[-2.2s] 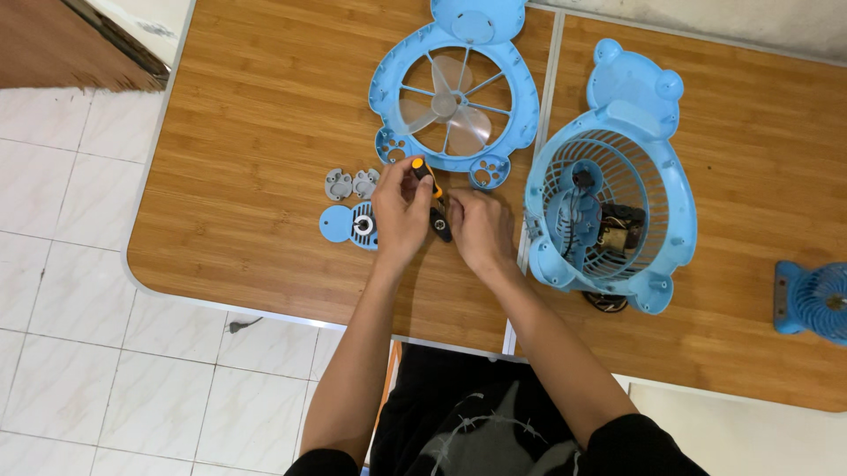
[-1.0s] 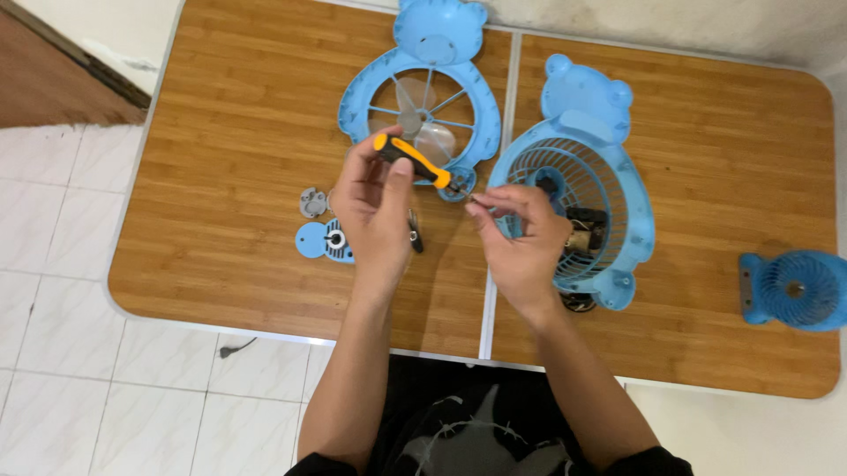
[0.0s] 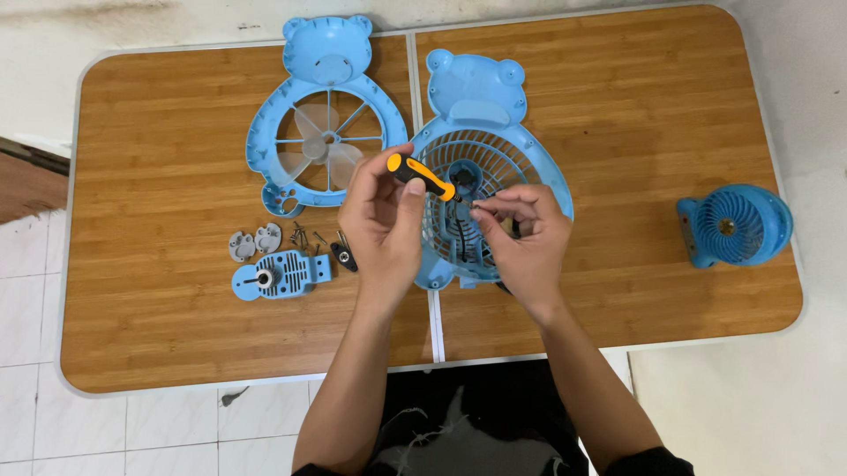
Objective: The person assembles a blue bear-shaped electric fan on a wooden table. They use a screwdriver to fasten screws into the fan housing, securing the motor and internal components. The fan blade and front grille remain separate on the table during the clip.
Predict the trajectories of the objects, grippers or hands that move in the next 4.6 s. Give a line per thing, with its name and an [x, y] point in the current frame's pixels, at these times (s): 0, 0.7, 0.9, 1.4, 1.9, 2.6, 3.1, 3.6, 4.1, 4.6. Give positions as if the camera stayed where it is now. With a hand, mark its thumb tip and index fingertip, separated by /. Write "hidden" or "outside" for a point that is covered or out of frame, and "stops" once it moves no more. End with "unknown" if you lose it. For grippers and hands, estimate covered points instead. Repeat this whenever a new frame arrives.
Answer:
black and orange screwdriver: [425, 178] [439, 168] [457, 157] [475, 141] [466, 150] [465, 157] stops
left hand: [417, 183]/[408, 150] [435, 172]/[431, 140] [452, 163]/[455, 124] [472, 148]/[481, 119] [462, 158]/[468, 130] [460, 163]/[461, 142] [458, 164]/[458, 141] stops
right hand: [477, 212]/[501, 194] [476, 204]/[497, 190] [479, 196]/[498, 180] [469, 168]/[474, 147] [473, 173]/[465, 150] [503, 155]/[500, 150] [498, 155]/[491, 148] stops

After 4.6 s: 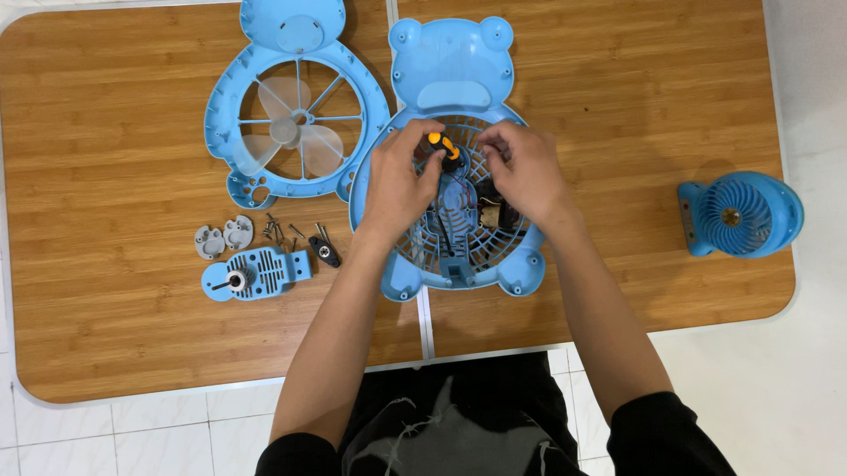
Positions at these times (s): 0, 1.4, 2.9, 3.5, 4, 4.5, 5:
left hand: [441, 155]/[439, 125] [440, 158]/[440, 129] [444, 166]/[446, 144] [445, 167]/[451, 147] stops
right hand: [486, 148]/[483, 139] [479, 169]/[465, 162] [479, 164]/[463, 155] stops

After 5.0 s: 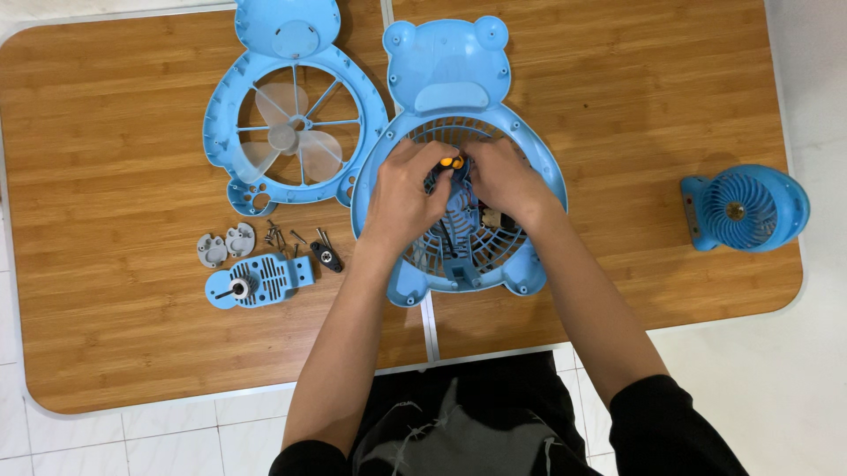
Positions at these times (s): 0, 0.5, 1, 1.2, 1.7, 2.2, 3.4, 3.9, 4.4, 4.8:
black and orange screwdriver: [451, 164] [452, 165] [460, 167] [463, 166] [459, 155] [463, 145] stops
left hand: [448, 172]/[454, 153] [449, 173]/[457, 156] [453, 175]/[469, 151] [453, 171]/[471, 149] [460, 165]/[469, 138] [462, 162]/[460, 131] [463, 162]/[453, 140] [462, 166]/[465, 135] [471, 166]/[460, 140] [466, 166]/[471, 133]
right hand: [475, 166]/[460, 155] [477, 165]/[461, 154] [497, 131]/[492, 120] [490, 144]/[491, 129] [462, 160]/[480, 135] [467, 148]/[463, 135] [451, 161]/[474, 141] [467, 154]/[456, 143] [457, 159]/[484, 143] [471, 149]/[462, 139]

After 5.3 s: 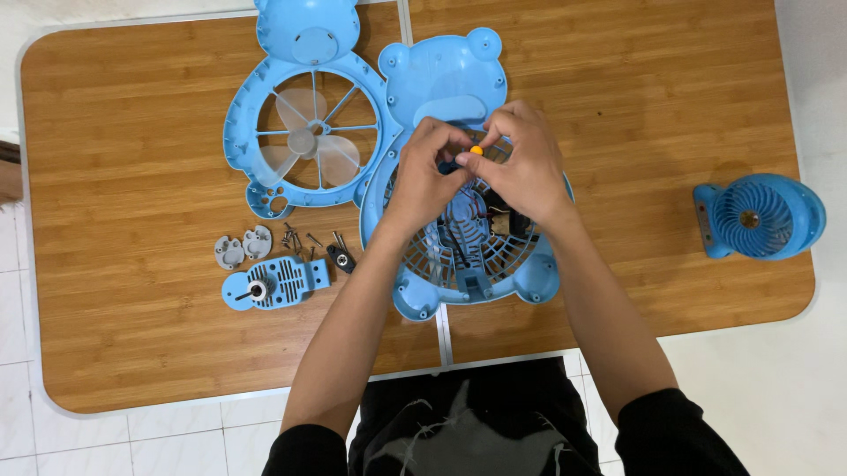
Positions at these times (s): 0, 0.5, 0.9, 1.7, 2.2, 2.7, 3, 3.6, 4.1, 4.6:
black and orange screwdriver: [474, 155] [474, 151] [473, 152] [475, 155] [474, 154] [474, 152] [477, 159] [476, 140] [475, 171] [454, 194]
left hand: [476, 166]/[470, 145] [473, 170]/[478, 136] [477, 167]/[468, 143] [481, 173]/[469, 141] [480, 175]/[471, 144] [474, 170]/[472, 142] [471, 166]/[470, 148] [478, 158]/[475, 134] [465, 188]/[480, 156] [445, 206]/[453, 184]
right hand: [461, 160]/[489, 148] [477, 153]/[473, 141] [464, 160]/[487, 147] [482, 154]/[477, 145] [483, 153]/[481, 145] [480, 151]/[480, 144] [471, 156]/[491, 149] [511, 185]/[526, 146] [509, 250]/[497, 189] [510, 248]/[498, 194]

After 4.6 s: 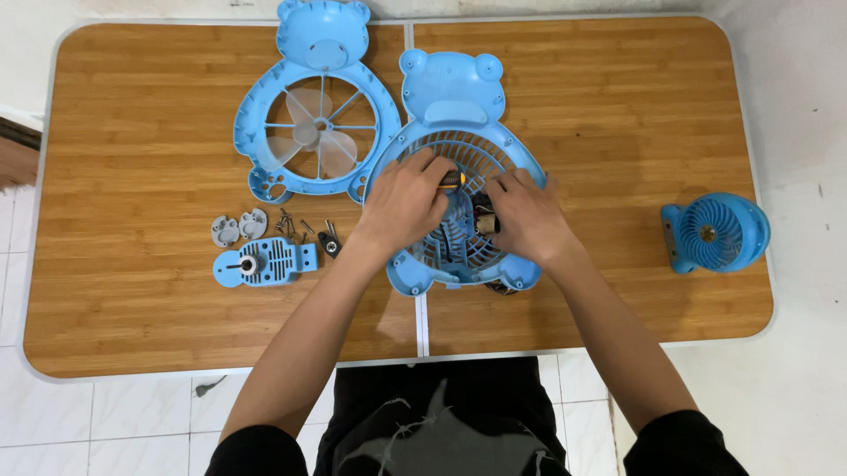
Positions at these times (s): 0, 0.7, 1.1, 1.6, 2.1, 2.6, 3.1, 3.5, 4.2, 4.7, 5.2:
black and orange screwdriver: [450, 181] [445, 189] [443, 184] [411, 173] [402, 181] [423, 180] [447, 197] [448, 198] [438, 193] stops
black fan motor with copper coil: [487, 216] [478, 205] [468, 201] [441, 207] [446, 200] [455, 204] [454, 215] [454, 213] [460, 204] [456, 213] [457, 212]
left hand: [441, 192]/[450, 172] [453, 198]/[455, 181] [475, 203]/[458, 159] [441, 183]/[424, 172] [434, 188]/[422, 185] [448, 200]/[435, 175] [439, 244]/[445, 190] [437, 243]/[446, 188] [426, 215]/[435, 190] stops
right hand: [498, 243]/[489, 193] [482, 230]/[478, 177] [473, 222]/[468, 171] [449, 227]/[430, 182] [458, 218]/[454, 176] [468, 193]/[459, 182] [467, 201]/[462, 190] [467, 201]/[462, 190] [477, 194]/[471, 181] [470, 202]/[467, 192] [471, 201]/[466, 192]

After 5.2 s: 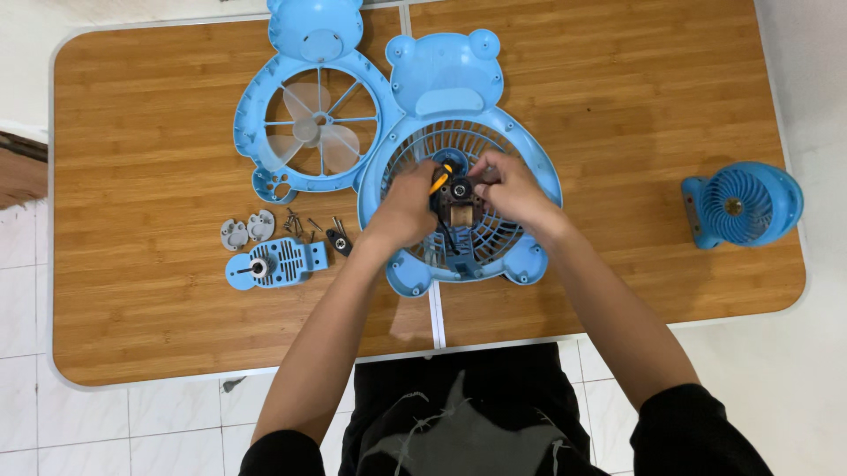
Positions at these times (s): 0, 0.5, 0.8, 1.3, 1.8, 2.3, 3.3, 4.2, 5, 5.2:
black and orange screwdriver: [439, 181] [434, 177] [439, 184] [440, 191] [437, 186] [444, 195] [444, 189] [440, 177] [438, 200] [440, 205]
left hand: [427, 211]/[437, 174] [426, 217]/[423, 175] [434, 212]/[437, 182] [438, 227]/[435, 184] [431, 212]/[429, 180] [435, 230]/[438, 188] [434, 215]/[440, 183] [430, 186]/[432, 173] [434, 230]/[426, 196] [439, 226]/[427, 199]
right hand: [476, 188]/[470, 178] [474, 189]/[470, 181] [471, 194]/[468, 185] [464, 196]/[454, 185] [475, 243]/[456, 184] [472, 236]/[464, 188] [471, 235]/[462, 182] [477, 229]/[465, 187] [476, 226]/[462, 182] [482, 225]/[472, 187]

